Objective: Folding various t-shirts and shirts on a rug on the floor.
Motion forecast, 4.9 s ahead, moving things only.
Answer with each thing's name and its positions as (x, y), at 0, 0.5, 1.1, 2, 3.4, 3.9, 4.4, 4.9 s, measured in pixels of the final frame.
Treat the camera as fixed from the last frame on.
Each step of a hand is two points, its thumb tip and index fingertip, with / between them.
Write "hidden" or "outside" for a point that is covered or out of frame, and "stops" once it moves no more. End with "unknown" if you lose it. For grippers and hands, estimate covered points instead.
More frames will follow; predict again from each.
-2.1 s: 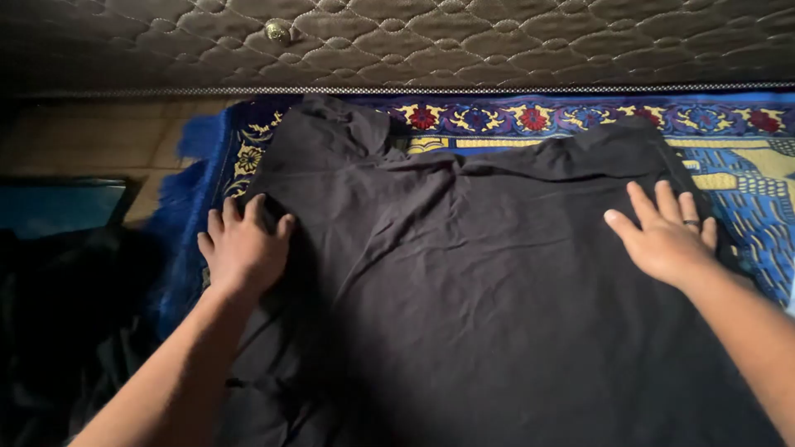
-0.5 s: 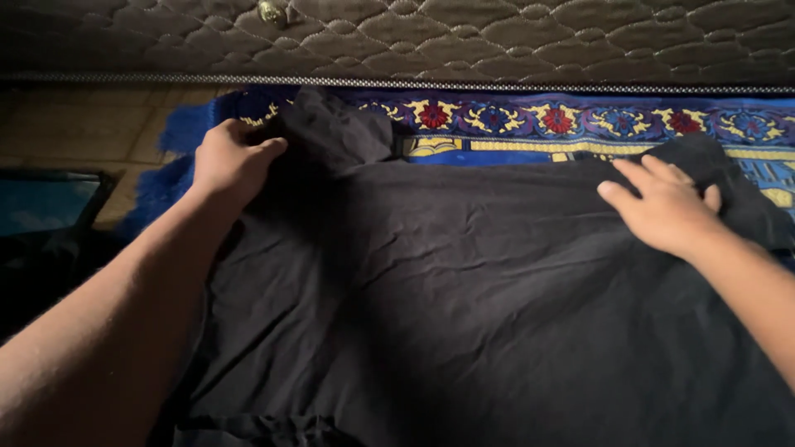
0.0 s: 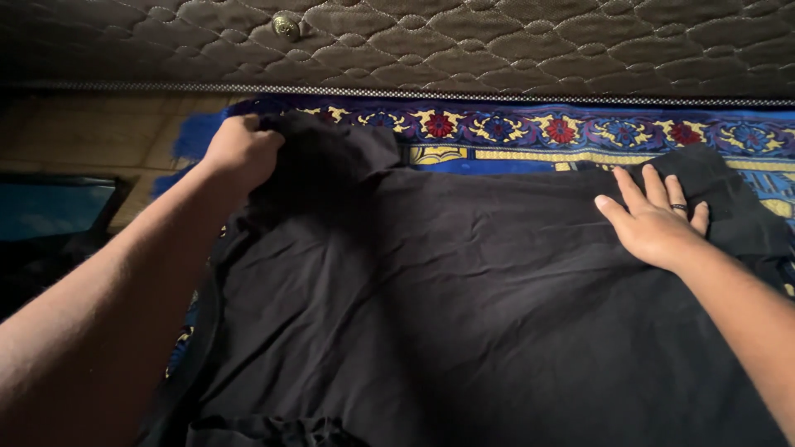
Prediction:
black t-shirt with white skull print: (478, 310) (486, 316) (483, 314) (486, 315) (495, 313) (495, 313) (486, 297) (479, 304)
left hand: (278, 138)/(269, 135) (314, 224)/(323, 235) (238, 197)/(246, 178) (254, 171)/(232, 150) (405, 225)/(402, 179) (400, 177)/(390, 172) (264, 186)/(282, 161) (233, 168)/(236, 165)
right hand: (601, 202)/(623, 170) (602, 202)/(623, 169) (602, 201)/(625, 170) (604, 203)/(626, 172) (599, 203)/(621, 171) (638, 204)/(624, 177) (671, 169)/(650, 145) (681, 174)/(655, 134)

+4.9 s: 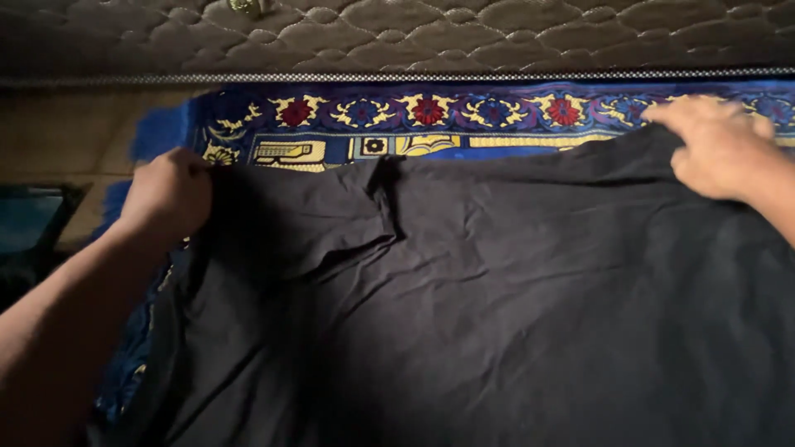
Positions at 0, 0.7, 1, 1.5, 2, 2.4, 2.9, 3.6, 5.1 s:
black t-shirt with white skull print: (472, 304) (474, 307) (481, 357) (494, 397) stops
left hand: (203, 170)/(207, 167) (218, 193)/(204, 174) (191, 255)/(180, 231) (166, 331)/(174, 310) (260, 302)/(249, 268) (305, 329)/(269, 275) stops
right hand: (682, 157)/(654, 114) (712, 158)/(718, 138) (765, 214)/(763, 211) (793, 325)/(767, 308) (692, 302)/(702, 258) (605, 328)/(624, 260) (601, 326)/(629, 266) (602, 322)/(635, 263) (605, 325)/(637, 265)

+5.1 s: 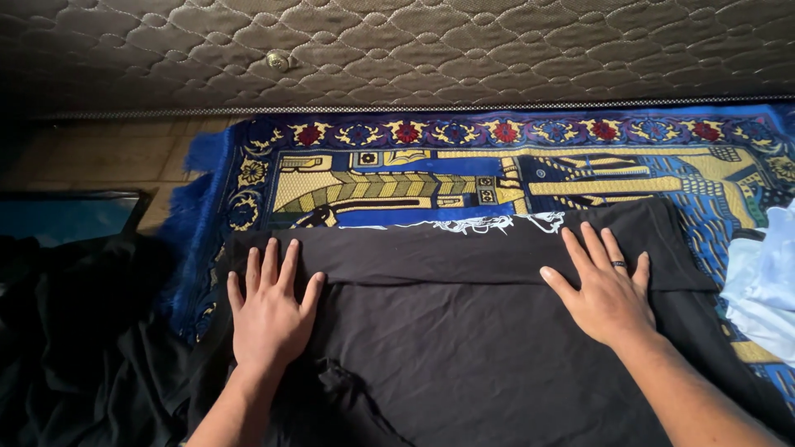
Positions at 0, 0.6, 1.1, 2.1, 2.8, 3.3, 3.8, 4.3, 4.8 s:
black t-shirt with white skull print: (460, 333) (460, 333) (460, 333) (460, 333) (460, 333) (468, 339) (462, 318) (468, 298) (459, 292)
left hand: (321, 279)/(291, 240) (321, 280)/(292, 241) (322, 280)/(293, 241) (333, 334)/(306, 286) outside/(350, 411) outside/(302, 424) (234, 409)/(243, 386) (225, 312)/(208, 314) (235, 264)/(215, 276)
right hand: (547, 275)/(569, 230) (548, 275)/(570, 231) (547, 276)/(569, 232) (581, 331)/(589, 276) outside/(586, 436) outside/(619, 443) (715, 424)/(695, 399) (728, 336)/(717, 307) (706, 285)/(712, 268)

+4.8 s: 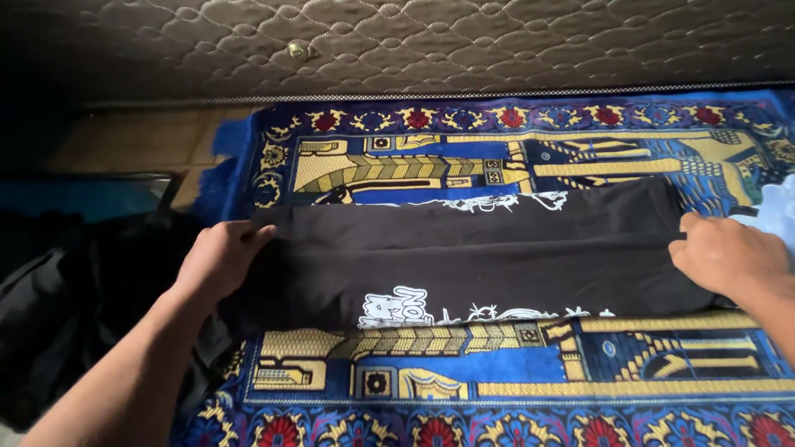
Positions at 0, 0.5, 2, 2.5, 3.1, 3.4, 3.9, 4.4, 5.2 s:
left hand: (273, 230)/(254, 242) (274, 236)/(255, 247) (418, 296)/(400, 250) (346, 292)/(319, 249) (334, 285)/(305, 243) (333, 285)/(306, 243) (364, 271)/(339, 224) (393, 224)/(376, 192) (344, 217)/(316, 190)
right hand: (687, 247)/(694, 233) (660, 259)/(669, 231) (422, 306)/(428, 259) (532, 271)/(547, 231) (618, 256)/(638, 226) (622, 250)/(648, 224) (535, 244)/(545, 212) (465, 223)/(470, 192) (621, 197)/(632, 176)

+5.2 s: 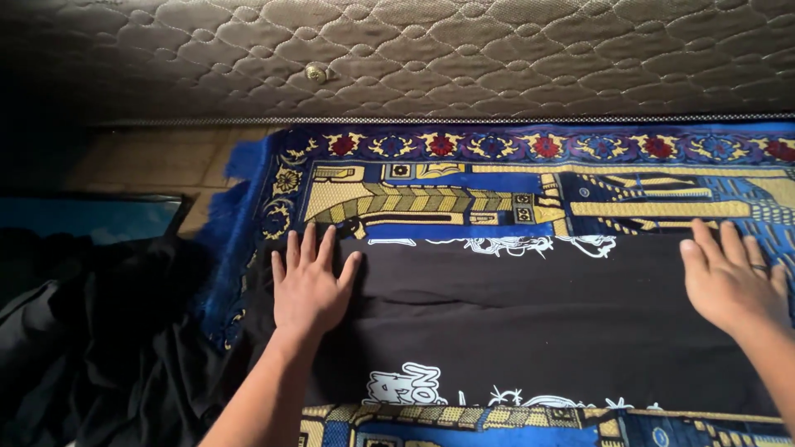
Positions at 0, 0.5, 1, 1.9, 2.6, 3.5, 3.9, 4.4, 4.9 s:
black t-shirt with white skull print: (503, 320) (503, 320) (500, 317) (503, 315) (393, 323) (385, 315) (369, 314) (371, 312) (356, 326)
left hand: (357, 258)/(327, 224) (341, 283)/(333, 244) (345, 322)/(313, 282) (341, 321)/(310, 283) (341, 266)/(381, 273) (351, 296)/(334, 293) (324, 293)/(304, 269) (281, 302)/(255, 273) (300, 305)/(290, 260)
right hand: (686, 246)/(699, 220) (719, 259)/(744, 240) (741, 300)/(762, 296) (711, 277)/(747, 266) (377, 278)/(389, 258) (435, 310)/(453, 264) (427, 320)/(447, 268) (428, 319)/(452, 267) (432, 313)/(457, 264)

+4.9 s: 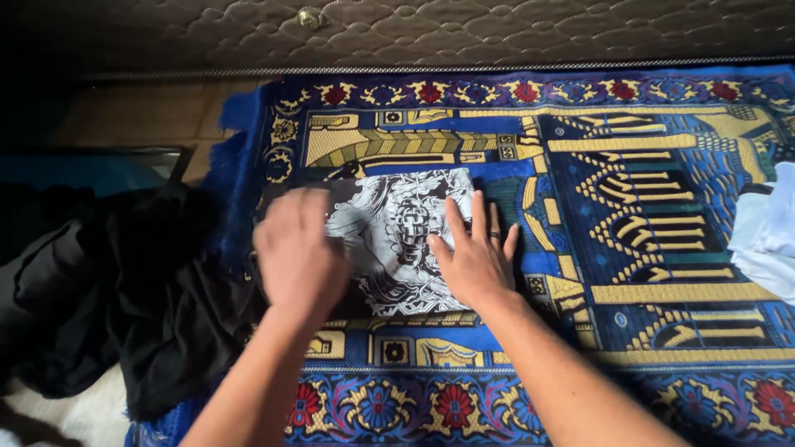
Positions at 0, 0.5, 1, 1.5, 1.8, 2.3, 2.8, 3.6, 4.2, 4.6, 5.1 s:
black t-shirt with white skull print: (373, 246) (373, 246) (373, 246) (368, 252) (368, 254) (368, 255) (368, 255) (368, 255) (376, 254) (471, 247) (438, 253)
left hand: (321, 231)/(309, 194) (379, 249)/(350, 217) (317, 221)/(275, 197) (274, 189)/(272, 193) (266, 172)/(265, 170) (378, 248)/(342, 217) (338, 264)/(297, 239) (336, 263)/(298, 239) (372, 262)/(344, 230) (445, 281)/(422, 238) (413, 206)/(433, 213)
right hand: (431, 239)/(450, 198) (429, 239)/(449, 200) (426, 240)/(445, 201) (423, 240)/(444, 202) (423, 243)/(445, 203) (430, 244)/(450, 204) (429, 244)/(451, 205) (430, 241)/(466, 198) (457, 227)/(458, 221) (549, 210)/(545, 202) (442, 228)/(455, 191)

